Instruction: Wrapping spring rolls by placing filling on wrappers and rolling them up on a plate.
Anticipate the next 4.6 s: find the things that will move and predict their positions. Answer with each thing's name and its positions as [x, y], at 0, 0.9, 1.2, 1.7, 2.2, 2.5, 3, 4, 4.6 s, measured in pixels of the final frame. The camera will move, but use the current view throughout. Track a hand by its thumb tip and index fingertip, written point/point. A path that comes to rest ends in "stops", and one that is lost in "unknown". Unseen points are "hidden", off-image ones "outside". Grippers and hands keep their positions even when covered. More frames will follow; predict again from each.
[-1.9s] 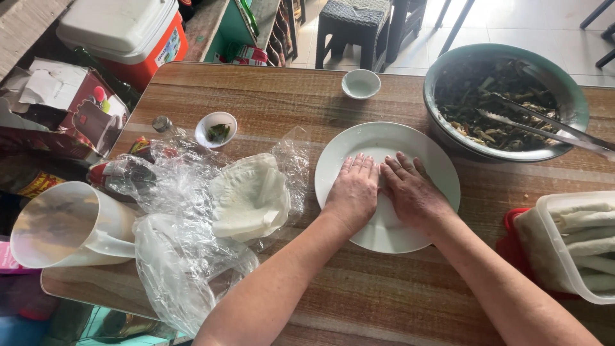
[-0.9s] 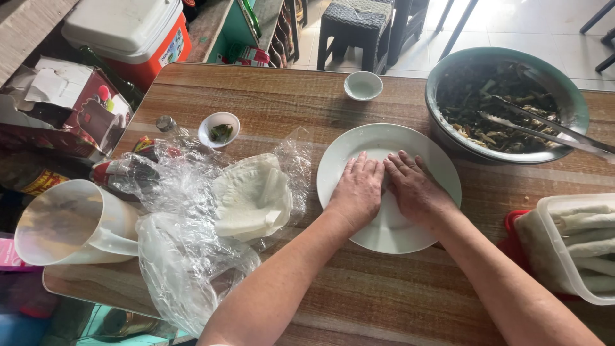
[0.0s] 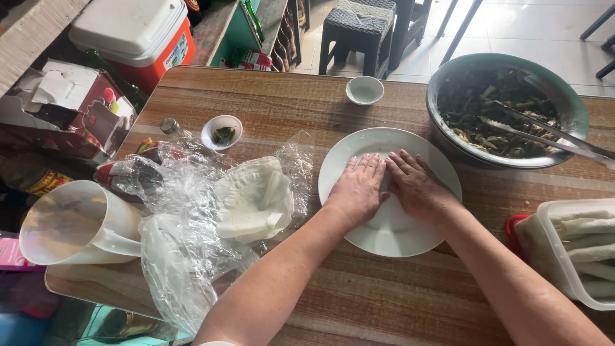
rolled spring roll: [386, 177] [386, 174] [386, 172] [387, 168] [385, 166] [385, 163] [393, 151] [405, 169] [380, 177]
left hand: [388, 194]/[382, 159] [395, 198]/[386, 157] [396, 199]/[385, 155] [394, 183]/[385, 146] [395, 182]/[384, 145] [394, 178]/[384, 142] [387, 155]/[383, 151] [404, 176]/[402, 163] [376, 181]/[375, 177]
right hand: [387, 184]/[388, 157] [391, 183]/[389, 157] [390, 180]/[389, 153] [393, 172]/[390, 147] [395, 173]/[389, 146] [392, 167]/[387, 141] [413, 158]/[415, 134] [414, 174]/[411, 161] [387, 179]/[384, 175]

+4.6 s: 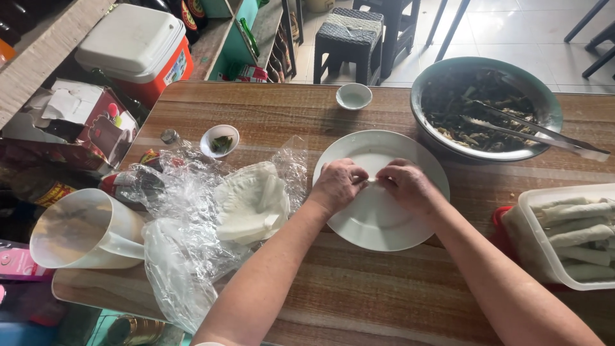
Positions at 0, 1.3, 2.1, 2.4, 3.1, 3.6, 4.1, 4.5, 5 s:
rolled spring roll: [372, 180] [369, 177] [569, 192] outside hidden hidden hidden hidden hidden
thin white spring roll wrapper: [251, 200] [251, 200] [251, 200] [251, 200] [251, 200] [274, 202] [262, 196] [262, 178] [367, 184]
left hand: [368, 183]/[367, 180] [364, 179]/[361, 181] [564, 201]/[557, 191] [572, 209]/[579, 179] [320, 161]/[317, 151] [287, 210]/[276, 189] [284, 219]/[279, 218] [257, 175]/[257, 166] [368, 161]/[374, 153]
right hand: [379, 182]/[376, 178] [378, 182]/[370, 179] [575, 200]/[569, 185] outside [413, 182]/[406, 161] [375, 179]/[378, 164] [375, 180]/[379, 163] [374, 180]/[378, 163] [399, 150]/[385, 129]

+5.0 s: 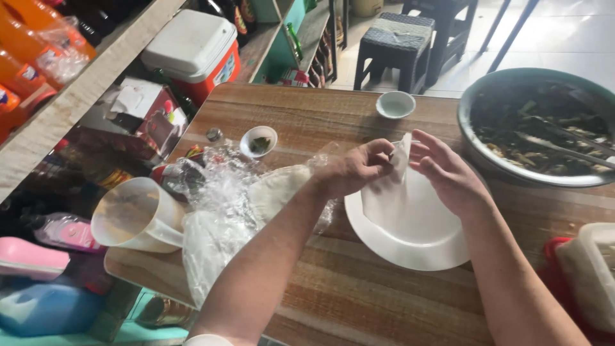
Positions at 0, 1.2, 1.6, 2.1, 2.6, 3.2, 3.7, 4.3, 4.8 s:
thin white spring roll wrapper: [386, 190] [419, 186] [422, 172] [419, 206] [412, 208] [411, 206] [410, 206] [417, 203] [416, 206]
metal tongs: [572, 149] [572, 149] [572, 149] [572, 149] [572, 149] [572, 149] [572, 149] [572, 149] [581, 135]
left hand: [392, 167]/[399, 159] [392, 181]/[386, 181] [385, 169]/[372, 171] [389, 157]/[393, 152] [402, 217]/[409, 186] [406, 208]/[393, 185] [408, 223]/[402, 184] [409, 215]/[402, 178] [410, 222]/[401, 180]
right hand: [425, 158]/[412, 135] [440, 156]/[439, 156] [455, 150]/[453, 145] [427, 181]/[419, 173] [418, 204]/[413, 188] [419, 214]/[413, 190] [424, 216]/[416, 193] [530, 151]/[537, 135] outside

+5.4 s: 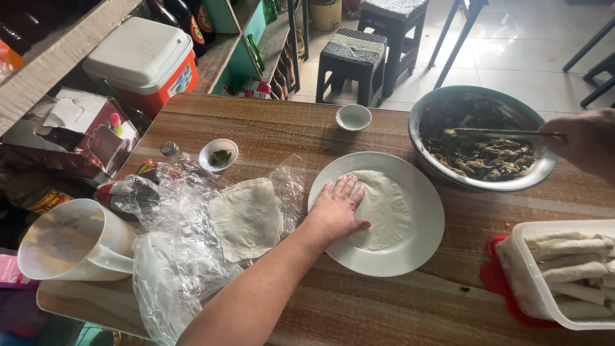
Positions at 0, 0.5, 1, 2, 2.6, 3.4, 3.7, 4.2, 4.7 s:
metal tongs: [502, 134] [485, 173] [420, 229] [486, 146] [521, 148] [533, 156] [535, 145] [532, 145] [432, 223]
portion of vegetable filling: [450, 133] [418, 167] [370, 232] [376, 233] stops
left hand: [370, 225]/[362, 185] [371, 217]/[365, 184] [362, 208]/[363, 183] [377, 210]/[383, 183] [366, 207]/[370, 179] [365, 207]/[369, 179] [366, 206]/[369, 178] [366, 206]/[369, 178] [362, 195]/[364, 177]
right hand: [538, 142]/[540, 138] [560, 177]/[554, 168] [458, 232]/[450, 216] [514, 156]/[526, 155] [563, 162]/[569, 162] [576, 167]/[581, 166] [581, 156]/[584, 158] [581, 159]/[581, 159] [470, 231]/[463, 220]

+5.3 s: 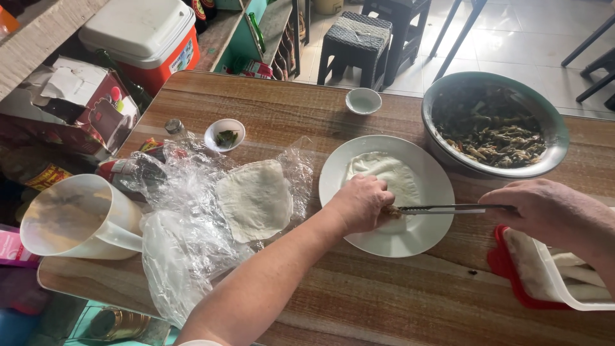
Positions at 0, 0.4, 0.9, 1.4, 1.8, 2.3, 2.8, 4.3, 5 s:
thin white spring roll wrapper: [386, 183] [386, 183] [386, 183] [386, 183] [386, 183] [376, 178] [380, 185] [395, 187] [378, 197]
metal tongs: [447, 209] [449, 207] [461, 202] [491, 166] [518, 132] stops
portion of vegetable filling: [391, 212] [393, 213] [399, 209] [400, 207] [391, 207] [383, 208] [385, 212] [363, 199] [358, 200]
left hand: [391, 221]/[385, 205] [395, 222]/[389, 205] [400, 221]/[391, 205] [391, 222]/[386, 206] [373, 217]/[369, 202] [384, 210]/[375, 205] [375, 210]/[372, 206] [363, 166]/[377, 166] [356, 188]/[350, 186]
right hand: [490, 216]/[479, 202] [493, 216]/[480, 202] [503, 213]/[495, 199] unknown

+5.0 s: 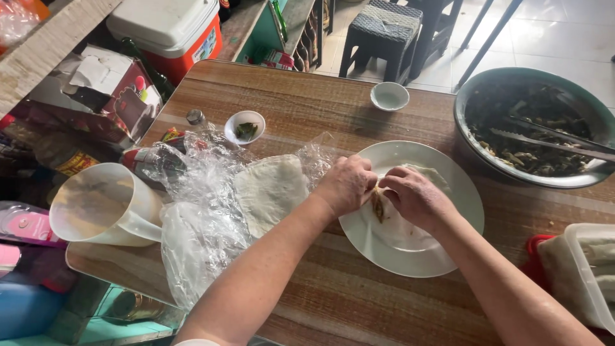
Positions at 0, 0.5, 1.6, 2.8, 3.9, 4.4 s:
left hand: [375, 192]/[370, 189] [369, 204]/[361, 197] [374, 193]/[369, 194] [372, 185]/[375, 188] [390, 194]/[384, 179] [370, 193]/[389, 164]
right hand: [384, 195]/[381, 191] [399, 193]/[396, 190] [382, 200]/[380, 196] [394, 180]/[388, 165] [410, 182]/[405, 165] [410, 181]/[406, 163]

